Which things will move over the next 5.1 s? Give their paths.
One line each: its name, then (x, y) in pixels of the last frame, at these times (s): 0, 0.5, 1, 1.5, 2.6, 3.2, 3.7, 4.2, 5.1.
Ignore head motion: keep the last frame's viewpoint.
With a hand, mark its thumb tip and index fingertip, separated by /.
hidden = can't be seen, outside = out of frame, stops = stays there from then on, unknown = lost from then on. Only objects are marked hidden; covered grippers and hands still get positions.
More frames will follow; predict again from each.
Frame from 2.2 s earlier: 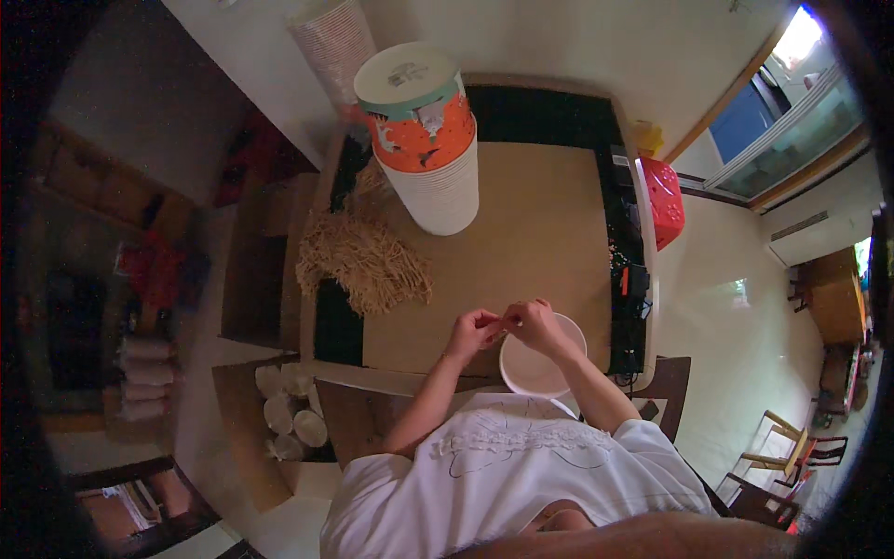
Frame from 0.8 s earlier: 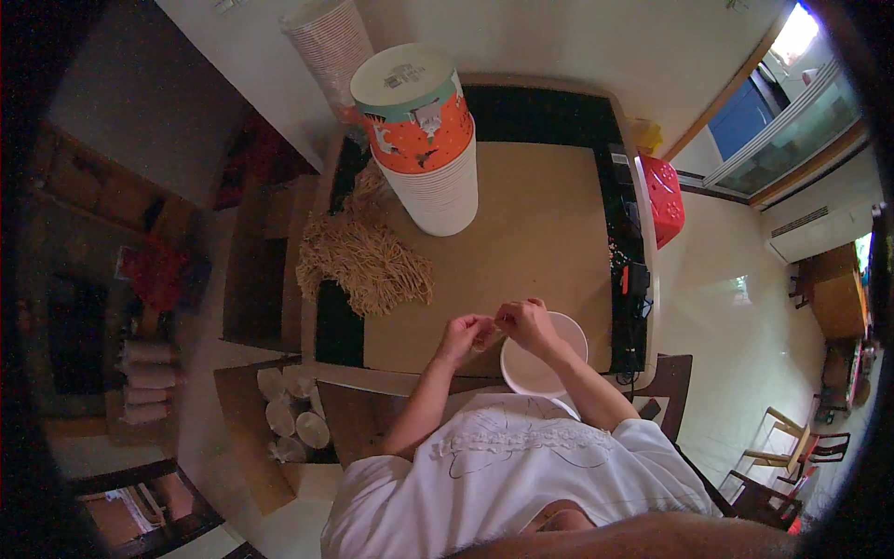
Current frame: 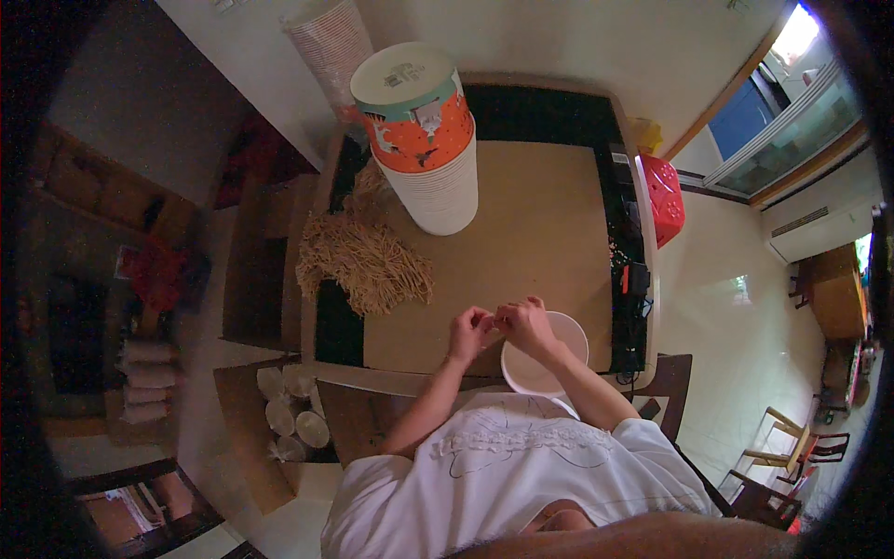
orange and green paper bucket with white interior: (543, 355) (542, 357) (542, 353) (544, 356) (547, 355) (549, 357) (514, 347) (501, 349) (509, 350)
piece of tan twine: (494, 320) (494, 317) (491, 317) (492, 327) (470, 326) (469, 324) (547, 283) (546, 363) (551, 353)
left hand: (490, 314)/(491, 317) (493, 296)/(494, 297) (496, 296)/(495, 296) (493, 306)/(491, 306) (519, 306)/(522, 302) (519, 304)/(518, 301) (557, 321)/(561, 316) (536, 378)/(540, 372) (540, 404)/(547, 399)
right hand: (502, 323)/(504, 322) (505, 303)/(508, 306) (509, 301)/(512, 304) (523, 315)/(523, 315) (526, 311)/(528, 313) (537, 319)/(534, 313) (562, 324)/(562, 322) (553, 361)/(550, 364) (569, 318)/(565, 323)

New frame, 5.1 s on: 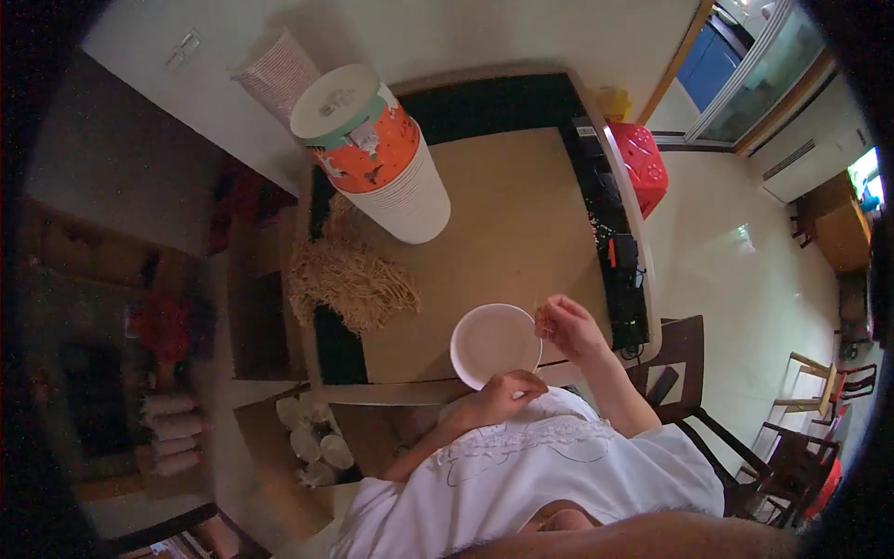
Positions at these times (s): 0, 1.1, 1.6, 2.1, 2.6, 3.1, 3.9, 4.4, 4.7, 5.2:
orange and green paper bucket with white interior: (496, 347) (497, 349) (498, 349) (511, 340) (511, 333) (518, 346) stops
piece of tan twine: (539, 342) (464, 326) (466, 322) (472, 324) (476, 316) (480, 308) (493, 299) (493, 299) (485, 305) (484, 305)
left hand: (537, 395)/(544, 389) (449, 325)/(453, 316) (455, 329)/(463, 320) (463, 327)/(465, 321) (453, 322)/(456, 323) (475, 305)/(477, 305) (491, 302)/(488, 304) (492, 301)/(487, 305) (479, 306)/(475, 310) (482, 317)/(478, 311)
right hand: (550, 304)/(547, 310) (471, 333)/(473, 334) (472, 331)/(469, 328) (477, 327)/(475, 325) (455, 368)/(449, 361) (479, 311)/(487, 306) (491, 290)/(495, 291) (493, 292)/(500, 298) (495, 297)/(496, 297) (493, 302)/(491, 302)

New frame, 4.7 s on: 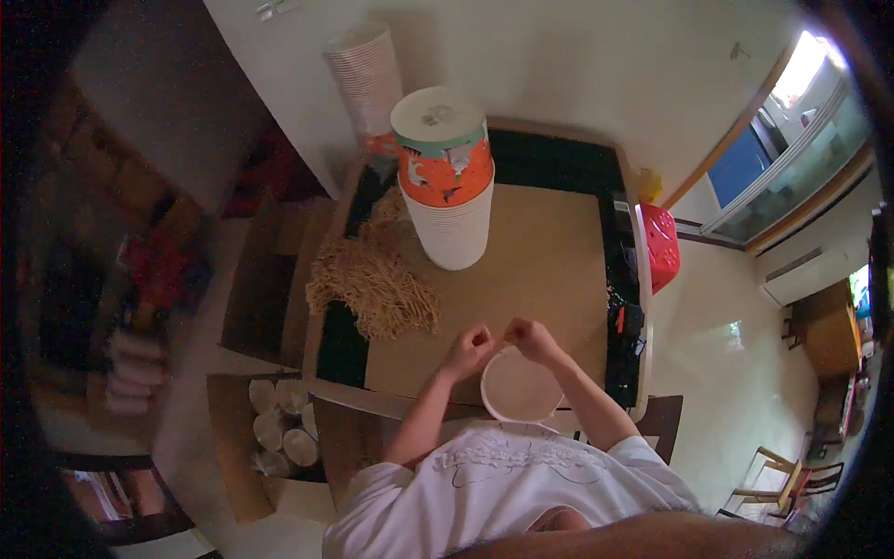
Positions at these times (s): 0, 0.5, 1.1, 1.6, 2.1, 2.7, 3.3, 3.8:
right hand: (510, 335)/(511, 336) (507, 339)/(505, 339) (505, 343)/(505, 342) stops

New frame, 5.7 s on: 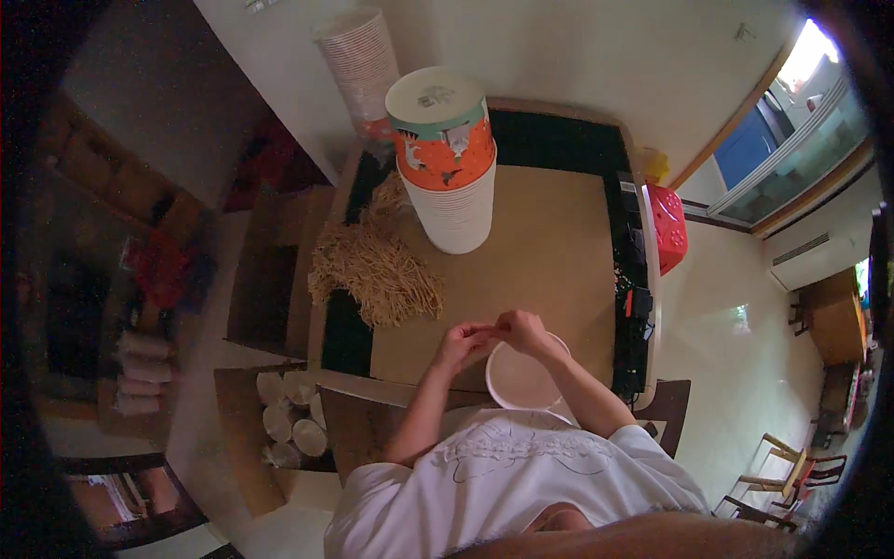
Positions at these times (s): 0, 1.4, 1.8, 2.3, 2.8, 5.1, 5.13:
piece of tan twine: (496, 330) (497, 327) (501, 326) (504, 332) (516, 326) hidden hidden
left hand: (484, 332)/(487, 324) (493, 322)/(490, 321) (493, 321)/(492, 320) (497, 327)/(496, 323) (514, 327)/(514, 324) (488, 349)/(490, 342) (491, 350)/(494, 342)
right hand: (499, 333)/(500, 329) (503, 327)/(506, 326) (505, 321)/(506, 324) (521, 331)/(522, 336) (527, 325)/(521, 327) (538, 339)/(536, 339) (539, 340)/(536, 340)

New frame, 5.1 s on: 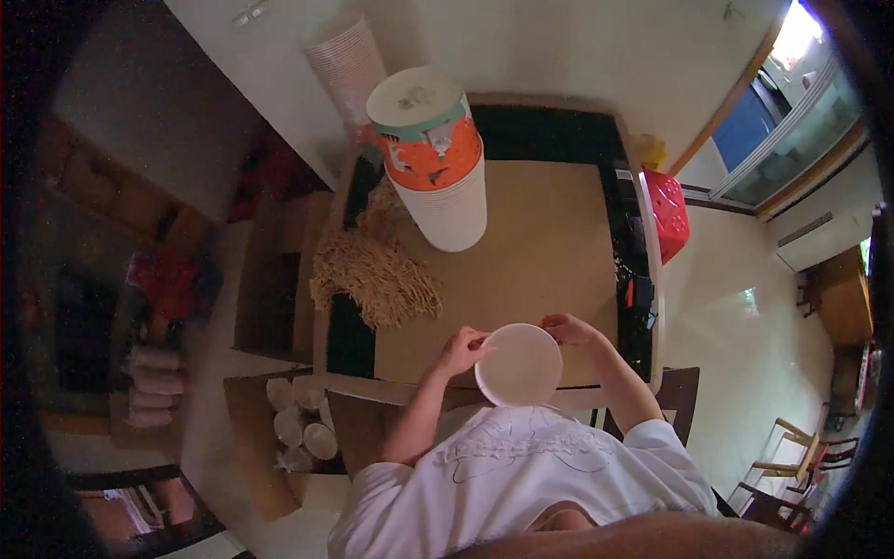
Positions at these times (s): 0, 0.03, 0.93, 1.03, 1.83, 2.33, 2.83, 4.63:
orange and green paper bucket with white interior: (518, 366) (519, 366) (568, 198) (564, 191) stops
orange and green paper bucket with white interior: (426, 130) (426, 130) (426, 130) (426, 130) (426, 130) (426, 130) (426, 128) (526, 300)
left hand: (490, 345)/(492, 339) (493, 347)/(495, 339) (496, 329)/(500, 313) (492, 328)/(494, 318) (488, 323)/(488, 314) (411, 221)/(410, 215) (384, 172)/(386, 174) (476, 350)/(474, 349)
right hand: (541, 334)/(538, 334) (542, 335)/(539, 335) (601, 221)/(599, 207) (595, 212)/(592, 200) (586, 238)/(583, 211) (535, 184)/(533, 175) (491, 148)/(488, 154) (545, 361)/(540, 355)

